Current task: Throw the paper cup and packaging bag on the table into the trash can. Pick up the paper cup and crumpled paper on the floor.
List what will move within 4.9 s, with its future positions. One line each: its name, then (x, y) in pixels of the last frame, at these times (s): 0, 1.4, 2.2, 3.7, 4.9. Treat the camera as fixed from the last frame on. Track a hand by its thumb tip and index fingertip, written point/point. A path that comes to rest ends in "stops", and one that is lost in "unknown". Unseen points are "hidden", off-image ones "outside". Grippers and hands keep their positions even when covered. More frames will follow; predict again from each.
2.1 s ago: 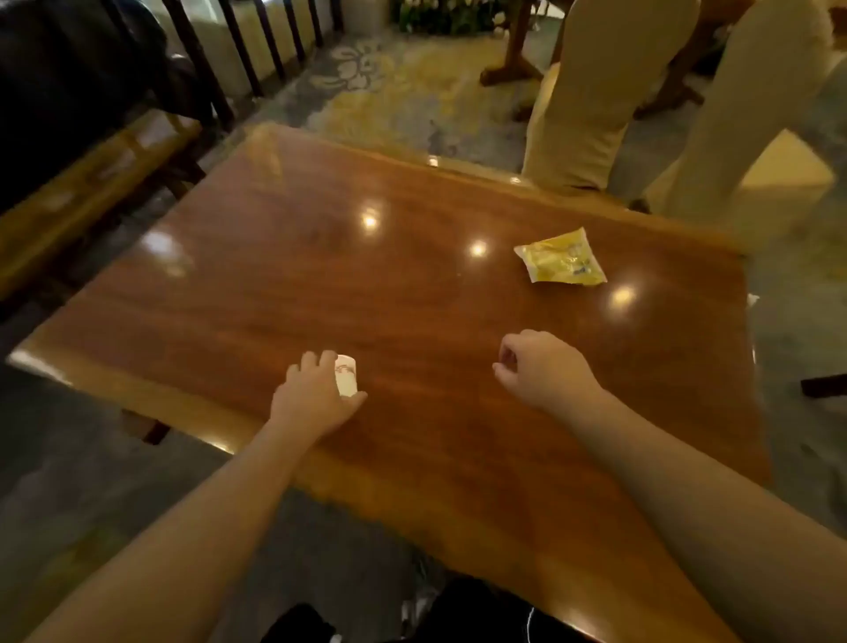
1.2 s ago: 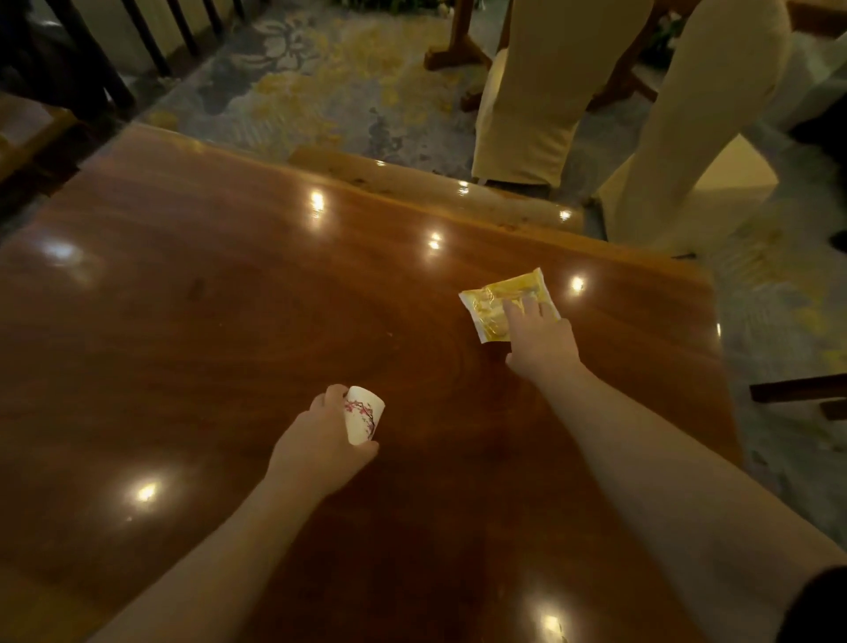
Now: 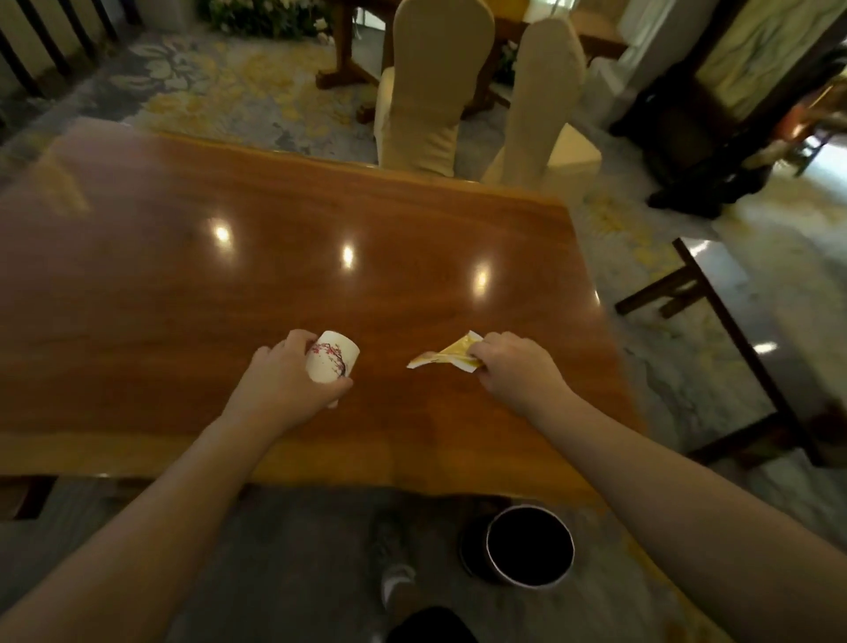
white paper cup with red branch print: (331, 359) (581, 574) (536, 545) (540, 547) hidden
yellow packaging bag: (450, 354) (661, 600) (564, 553) (550, 559) hidden
left hand: (351, 384)/(313, 336) (594, 570)/(558, 561) (533, 528)/(511, 540) (538, 575)/(525, 566) (770, 318)/(750, 314)
right hand: (480, 361)/(471, 354) (677, 620)/(671, 608) (575, 552)/(576, 549) (568, 572)/(568, 574) (814, 327)/(815, 330)

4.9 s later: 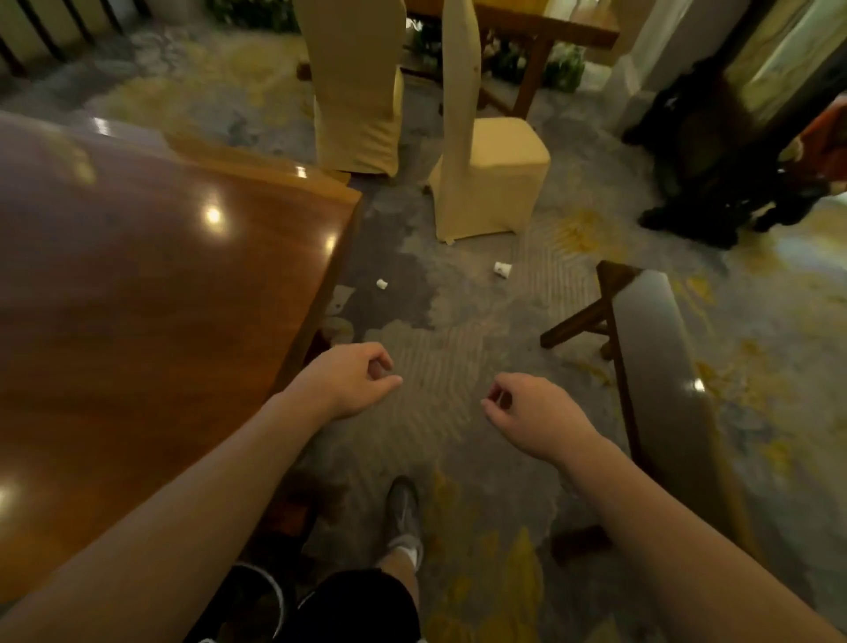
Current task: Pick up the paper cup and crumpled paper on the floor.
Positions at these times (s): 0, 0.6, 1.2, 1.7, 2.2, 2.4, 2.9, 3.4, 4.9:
crumpled white paper: (381, 284) (381, 284) (381, 284) (381, 284) (387, 289) (398, 281) (454, 253) (469, 260) (382, 118)
white paper cup with red logo: (503, 269) (503, 269) (503, 269) (503, 269) (503, 269) (503, 269) (503, 269) (500, 268) (427, 100)
left hand: (402, 379)/(396, 368) (449, 205)/(442, 205) (431, 196)/(427, 198) (393, 268)/(385, 266) (388, 289)/(386, 288) (401, 281)/(398, 280) (457, 255)/(458, 253) (472, 261)/(471, 260) (392, 117)/(386, 109)
right hand: (482, 403)/(491, 408) (510, 206)/(517, 211) (487, 179)/(490, 181) (464, 247)/(466, 248) (455, 292)/(453, 286) (457, 294)/(454, 291) (488, 268)/(488, 269) (501, 273)/(503, 261) (432, 108)/(422, 83)

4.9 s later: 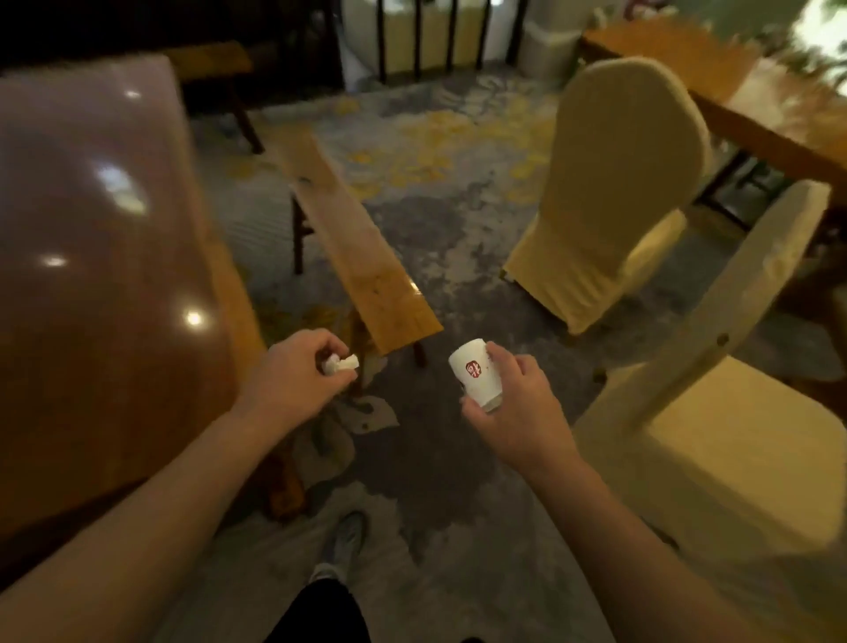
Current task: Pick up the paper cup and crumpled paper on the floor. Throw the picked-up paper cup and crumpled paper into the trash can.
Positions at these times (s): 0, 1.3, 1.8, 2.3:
crumpled white paper: (340, 363) outside outside outside
white paper cup with red logo: (478, 374) outside outside outside
left hand: (357, 374)/(350, 358) outside outside outside
right hand: (461, 400)/(492, 342) outside outside outside

